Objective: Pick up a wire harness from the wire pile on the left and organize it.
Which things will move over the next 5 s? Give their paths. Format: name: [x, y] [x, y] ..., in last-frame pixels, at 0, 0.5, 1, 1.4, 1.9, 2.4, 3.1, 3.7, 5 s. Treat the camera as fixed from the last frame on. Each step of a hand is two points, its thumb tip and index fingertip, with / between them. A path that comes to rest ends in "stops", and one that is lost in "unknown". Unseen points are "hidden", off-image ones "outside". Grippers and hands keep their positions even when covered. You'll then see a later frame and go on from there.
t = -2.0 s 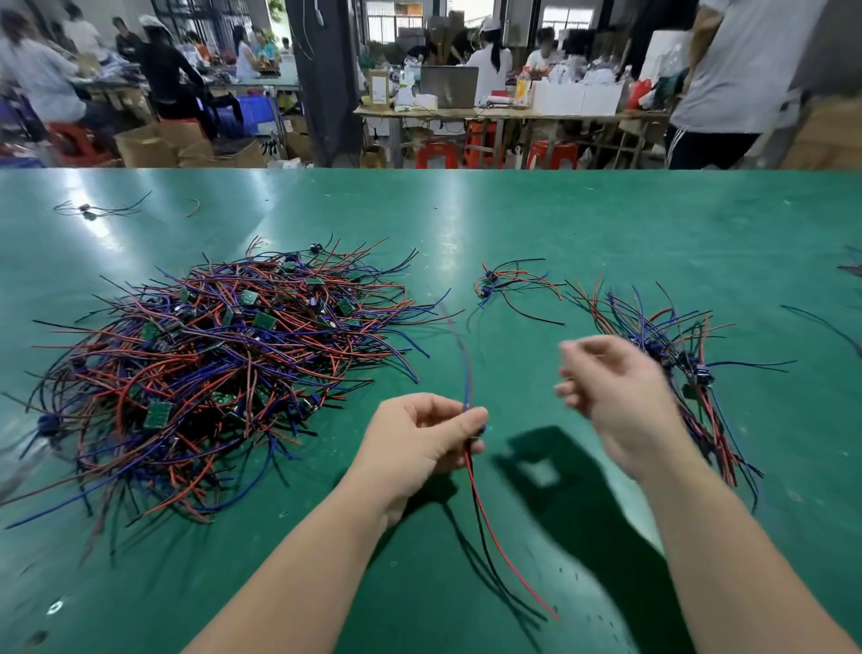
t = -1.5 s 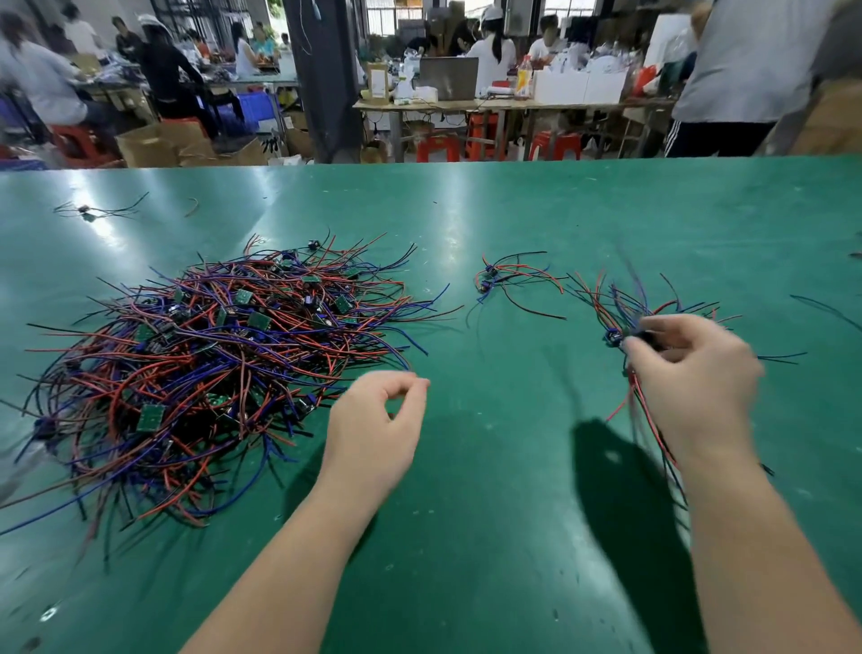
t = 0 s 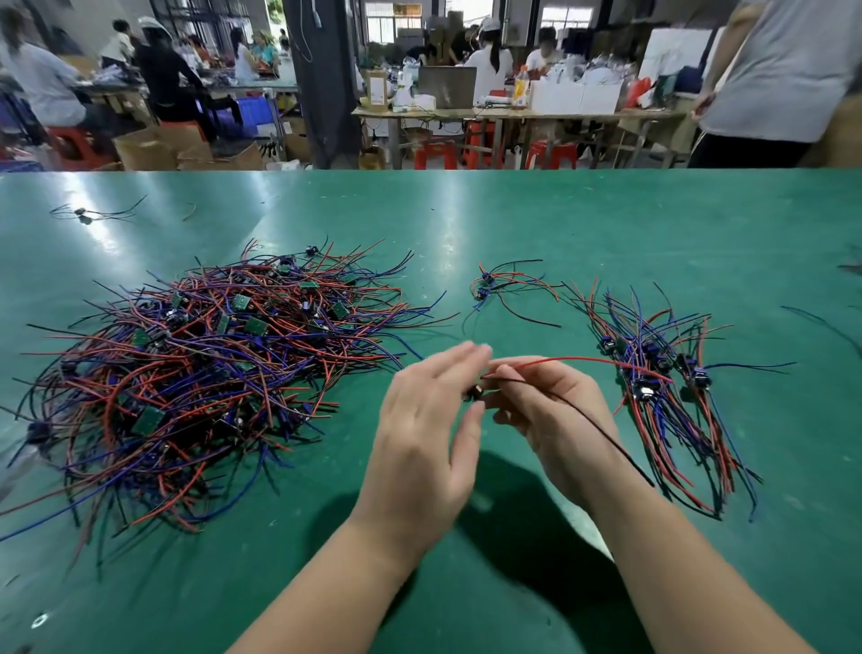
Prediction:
wire harness with small circuit board: [477, 391] [506, 388] [486, 428] [501, 475] [463, 387] [502, 408] [513, 504] [453, 409] [666, 375]
left hand: [475, 406]/[482, 349] [493, 426]/[505, 434] [491, 433]/[488, 442] [510, 482]/[497, 481] [455, 383]/[456, 385] [517, 457]/[488, 452] [534, 502]/[511, 501] [467, 406]/[460, 415] [335, 419]/[351, 390]
right hand: [490, 379]/[487, 372] [518, 375]/[515, 357] [483, 407]/[491, 409] [572, 358]/[587, 357] [478, 421]/[484, 393] [511, 380]/[499, 382] [576, 362]/[581, 364] [462, 408]/[459, 400] [672, 378]/[661, 369]

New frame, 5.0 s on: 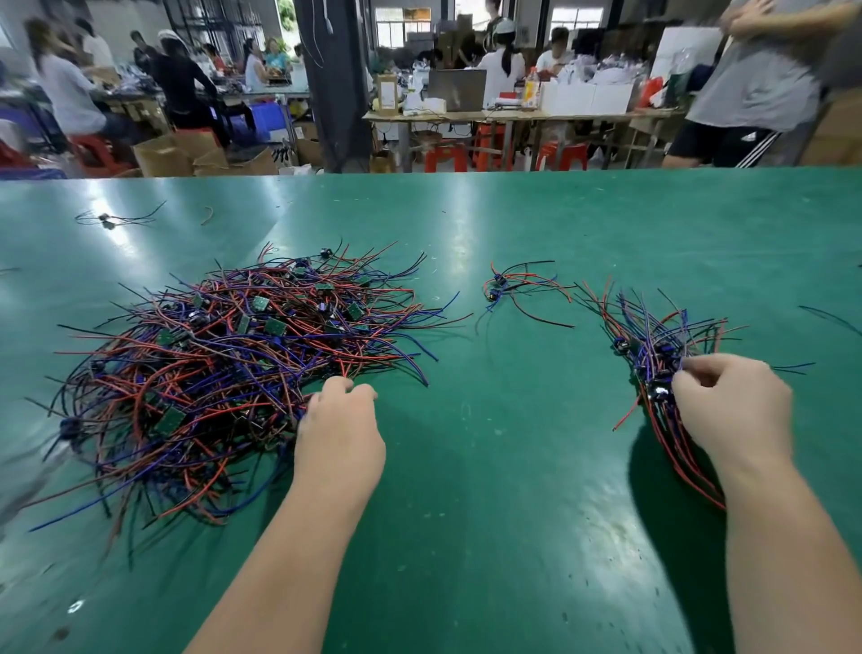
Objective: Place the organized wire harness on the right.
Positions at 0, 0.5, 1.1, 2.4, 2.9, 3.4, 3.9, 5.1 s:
wire harness with green circuit board: hidden hidden [532, 433] [560, 405] [517, 411] [533, 362] [525, 287] [545, 281]
wire harness with small circuit board: hidden hidden hidden [364, 537] [364, 537] [364, 537] [364, 537] [495, 408]
left hand: [351, 417]/[366, 389] [310, 399]/[314, 355] [485, 427]/[522, 396] [404, 376]/[412, 368] [537, 431]/[533, 419] [416, 374]/[425, 362] [425, 411]/[389, 365] [499, 417]/[500, 416]
right hand: [687, 378]/[676, 369] [593, 363]/[580, 350] [479, 431]/[478, 356] [600, 330]/[580, 317] [553, 350]/[535, 340] [585, 300]/[578, 300] [526, 277]/[545, 228] [494, 386]/[497, 387]

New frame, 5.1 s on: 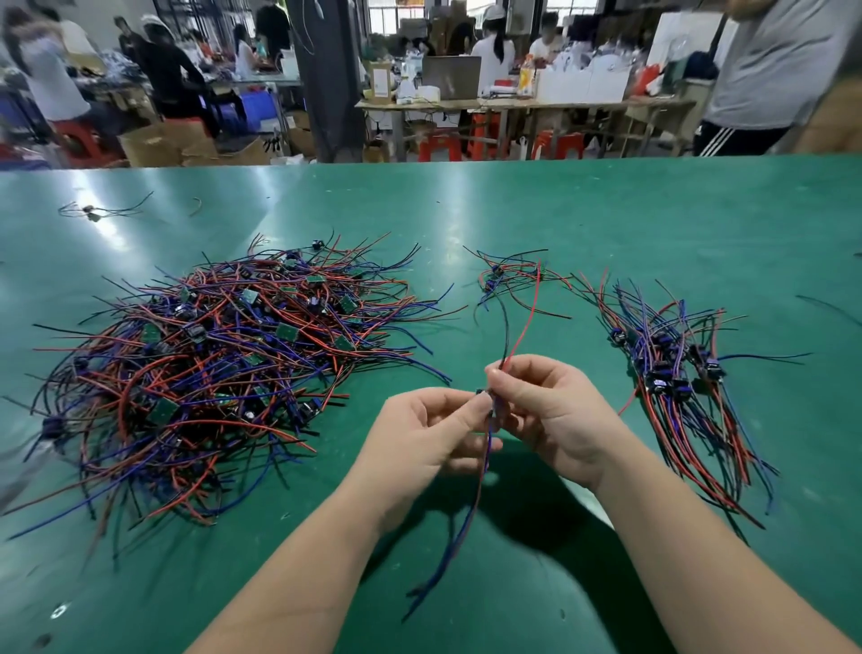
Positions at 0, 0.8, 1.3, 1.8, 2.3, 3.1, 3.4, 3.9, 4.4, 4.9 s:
wire harness with small circuit board: [490, 402] [495, 427] [469, 377] [470, 368] [566, 346] [493, 438] [509, 461] [458, 396] [479, 379] [724, 318]
left hand: [494, 411]/[495, 410] [495, 420]/[506, 415] [465, 383]/[459, 389] [479, 385]/[489, 384] [485, 412]/[497, 406] [510, 424]/[506, 449] [529, 464]/[513, 469] [467, 392]/[465, 398] [475, 410]/[479, 369] [512, 443]/[523, 427]
right hand: [489, 380]/[492, 380] [593, 335]/[578, 341] [479, 383]/[472, 365] [497, 370]/[506, 355] [573, 322]/[560, 321] [481, 407]/[507, 423] [565, 350]/[570, 356] [516, 347]/[523, 356] [474, 388]/[487, 362] [719, 320]/[716, 308]

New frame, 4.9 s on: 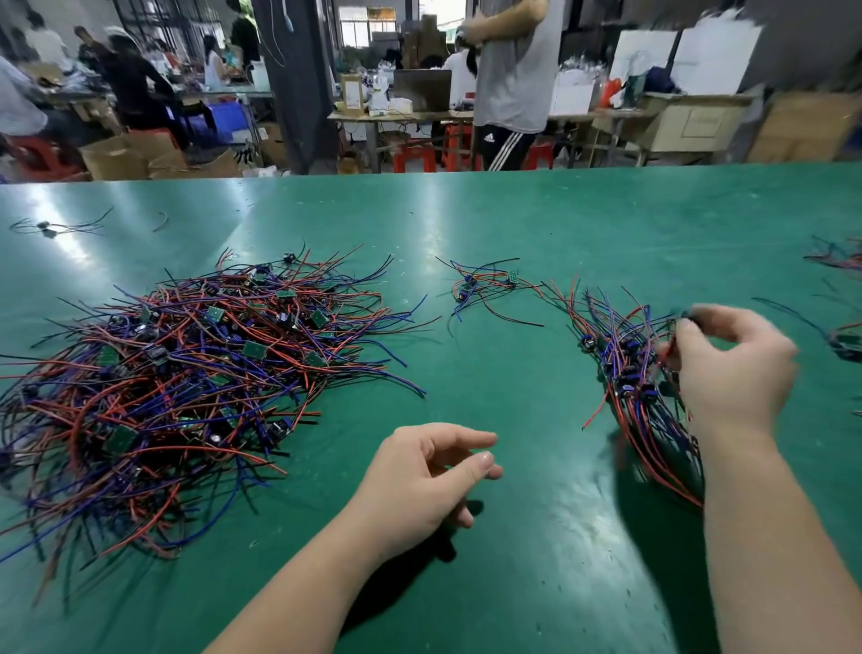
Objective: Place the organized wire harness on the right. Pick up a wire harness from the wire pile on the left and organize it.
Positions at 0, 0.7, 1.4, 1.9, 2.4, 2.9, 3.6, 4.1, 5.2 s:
wire harness with small circuit board: [684, 324] [605, 343] hidden hidden hidden hidden hidden hidden hidden
wire harness with small circuit board: hidden hidden [234, 436] [444, 394] [445, 410] [414, 384] [471, 427] [477, 452] [498, 383]
left hand: [485, 456]/[496, 439] [372, 409]/[352, 376] [363, 391]/[385, 358] [426, 380]/[426, 364] [431, 389]/[464, 410] [409, 378]/[436, 383] [477, 434]/[473, 449] [493, 453]/[487, 457] [456, 412]/[461, 345]
right hand: [681, 325]/[677, 314] [591, 351]/[587, 324] [456, 426]/[437, 397] [485, 363]/[461, 361] [494, 354]/[473, 353] [464, 372]/[461, 420] [459, 406]/[468, 405] [582, 317]/[566, 314] [495, 362]/[501, 360]

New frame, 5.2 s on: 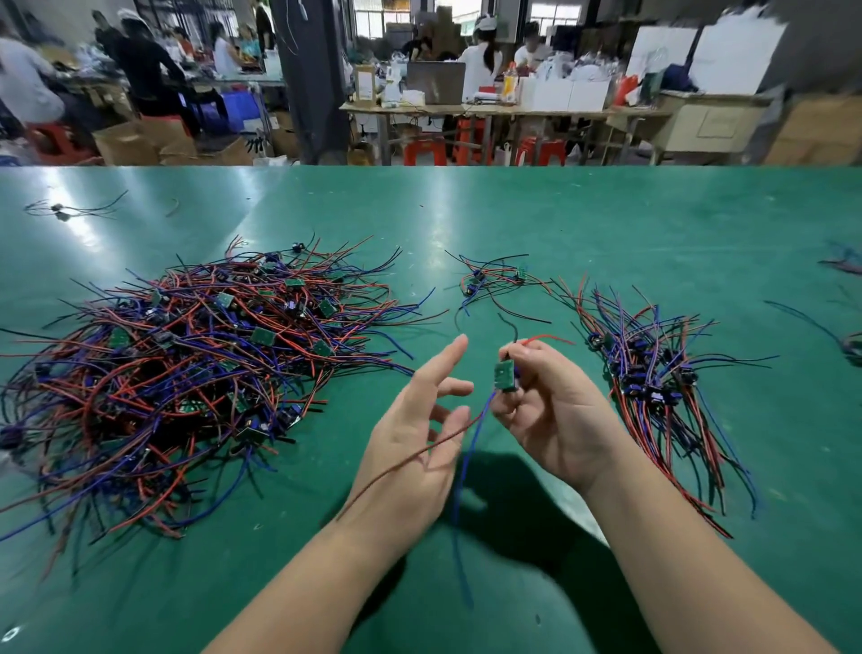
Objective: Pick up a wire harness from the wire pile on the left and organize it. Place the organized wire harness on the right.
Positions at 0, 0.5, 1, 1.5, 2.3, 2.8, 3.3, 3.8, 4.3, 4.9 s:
wire harness with small circuit board: [506, 376] [468, 418] [483, 445] [487, 463] [478, 404] [673, 336] [736, 294] [737, 294] [660, 368] hidden
left hand: [463, 404]/[471, 337] [489, 427]/[494, 430] [495, 451]/[490, 456] [498, 466]/[490, 473] [481, 453]/[486, 407] [414, 402]/[431, 383] [414, 403]/[435, 383] [415, 406]/[436, 387] [388, 417]/[377, 375] [330, 391]/[342, 373]
right hand: [504, 356]/[509, 354] [459, 402]/[473, 404] [523, 366]/[524, 361] [567, 347]/[573, 347] [472, 407]/[476, 400] [676, 343]/[668, 321] [740, 296]/[751, 280] [725, 300]/[751, 285] [651, 363]/[654, 361] [542, 360]/[530, 350]

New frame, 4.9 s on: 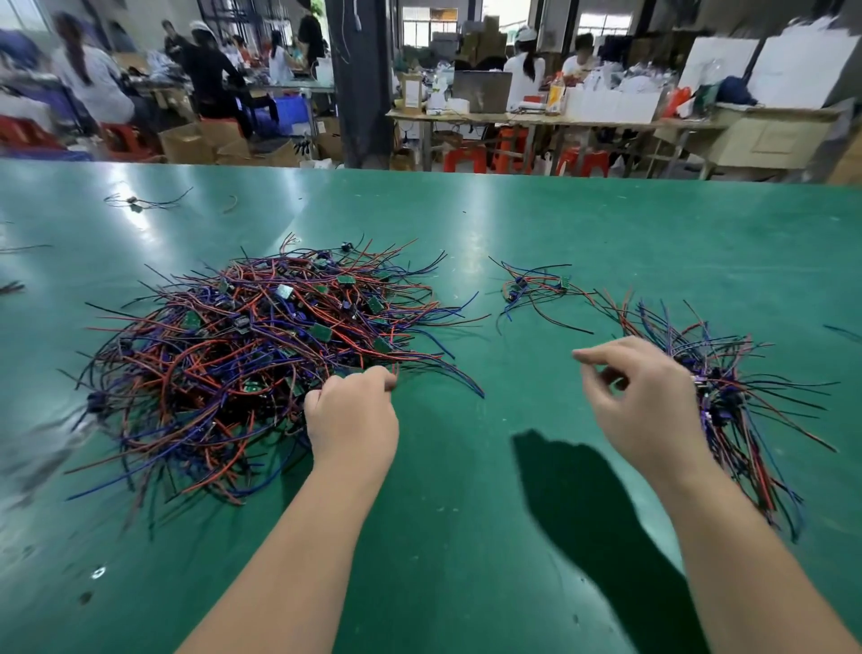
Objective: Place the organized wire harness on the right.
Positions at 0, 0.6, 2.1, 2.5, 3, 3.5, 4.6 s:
wire harness with small circuit board: hidden [442, 408] [510, 443] [524, 482] [491, 382] [509, 386] [520, 418]
left hand: [378, 383]/[389, 367] [434, 347]/[427, 330] [521, 433]/[513, 441] [533, 481]/[534, 481] [482, 376]/[483, 371] [505, 387]/[492, 381] [525, 420]/[542, 432]
right hand: [587, 368]/[575, 357] [480, 421]/[468, 415] [528, 375]/[537, 377] [598, 344]/[614, 352] [519, 404]/[533, 391] [528, 368]/[530, 365] [518, 390]/[501, 381]

